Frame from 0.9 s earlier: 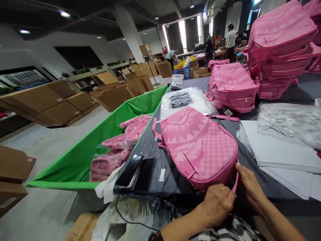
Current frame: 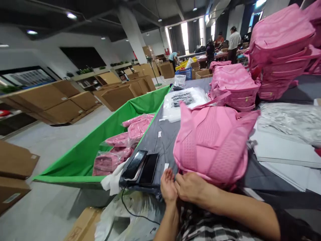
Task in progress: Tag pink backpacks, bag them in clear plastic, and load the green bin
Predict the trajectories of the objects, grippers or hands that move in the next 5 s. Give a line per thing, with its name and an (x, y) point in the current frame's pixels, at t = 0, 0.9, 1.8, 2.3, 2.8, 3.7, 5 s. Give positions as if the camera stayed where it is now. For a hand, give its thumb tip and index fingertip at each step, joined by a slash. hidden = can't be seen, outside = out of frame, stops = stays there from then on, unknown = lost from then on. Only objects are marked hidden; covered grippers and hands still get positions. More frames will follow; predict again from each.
pink backpack: (212, 144) (207, 134) (202, 135) stops
white tissue paper sheet: hidden (290, 172) (288, 199) (268, 214) (266, 215) (263, 215) (237, 191)
hang tag with barcode: hidden (231, 185) (231, 185) (231, 185) (234, 206) (221, 209) hidden
left hand: (163, 177)/(164, 166) (205, 163)/(206, 150) (289, 210)/(270, 178) (234, 189)/(231, 181) (229, 175)/(220, 172) (219, 176)/(220, 185) unknown
right hand: (180, 185)/(181, 188) (282, 164)/(285, 165) (292, 187)/(291, 190) (267, 187)/(262, 189) unknown

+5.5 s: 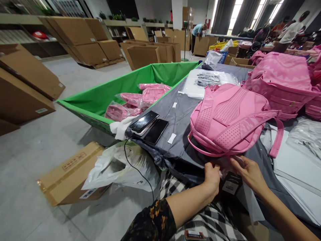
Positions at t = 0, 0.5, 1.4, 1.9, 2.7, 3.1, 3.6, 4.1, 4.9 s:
white tissue paper sheet: (243, 187) (238, 188) (233, 173) (229, 180) (233, 180) (236, 187) (239, 192) (237, 189) (241, 189)
hang tag with barcode: hidden (228, 185) (226, 187) (226, 187) (235, 191) (230, 189) (232, 193) (232, 192) (229, 190)
right hand: (231, 158)/(232, 166) (231, 156)/(231, 155) (230, 161)/(230, 157) (230, 164)/(227, 163) (231, 158)/(232, 163) outside outside unknown

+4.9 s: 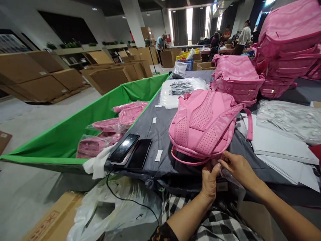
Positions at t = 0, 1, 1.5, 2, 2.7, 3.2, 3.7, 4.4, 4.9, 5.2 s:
pink backpack: (203, 125) (203, 125) (211, 131) (217, 135) (216, 133) (215, 131) (212, 129) (217, 133) (218, 137) (217, 136)
left hand: (221, 163)/(221, 158) (220, 160)/(216, 158) (184, 186)/(183, 186) (190, 91)/(184, 96) (181, 92)/(177, 100) unknown

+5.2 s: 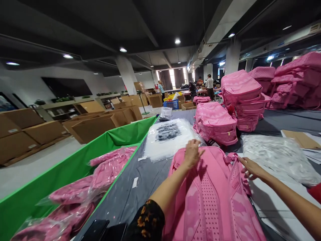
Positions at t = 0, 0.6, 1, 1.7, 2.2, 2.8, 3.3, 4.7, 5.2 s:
pink backpack: (211, 197) (209, 196) (210, 197) (215, 197) (207, 203) (206, 193) (199, 215) (209, 209) (205, 209)
left hand: (204, 150)/(203, 144) (222, 164)/(222, 168) (237, 162)/(238, 149) (230, 155)/(232, 155) (236, 231)/outside (191, 158)/(187, 151) (164, 174)/(164, 164) (191, 177)/(183, 164) (191, 170)/(187, 160)
right hand: (234, 152)/(238, 160) (225, 167)/(225, 167) (236, 155)/(240, 156) (238, 144)/(239, 139) (207, 149)/(212, 149) (204, 157)/(204, 151) (183, 169)/(181, 162) (195, 155)/(193, 151) (198, 158)/(195, 153)

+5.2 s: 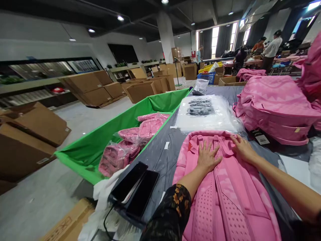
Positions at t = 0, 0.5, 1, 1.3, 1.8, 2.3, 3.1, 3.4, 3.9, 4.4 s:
pink backpack: (221, 191) (214, 185) (217, 177) (223, 179) (222, 190) (224, 174) stops
clear plastic bag with printed text: hidden hidden hidden hidden hidden (203, 113) (199, 115) (199, 113) (203, 132) (202, 160)
left hand: (222, 157)/(219, 146) (227, 193)/(224, 190) (225, 199)/(224, 189) (220, 194)/(224, 185) (224, 208)/(217, 177) (224, 165)/(218, 147) (222, 164)/(216, 145) (220, 162)/(216, 145) (207, 153)/(211, 155) (198, 169)/(195, 178)
right hand: (232, 147)/(229, 141) (216, 179)/(210, 170) (217, 233)/(211, 224) (212, 240)/outside (222, 170)/(214, 163) (220, 136)/(216, 135) (201, 124)/(205, 127) (202, 113)/(207, 116) (209, 155)/(215, 157) unknown

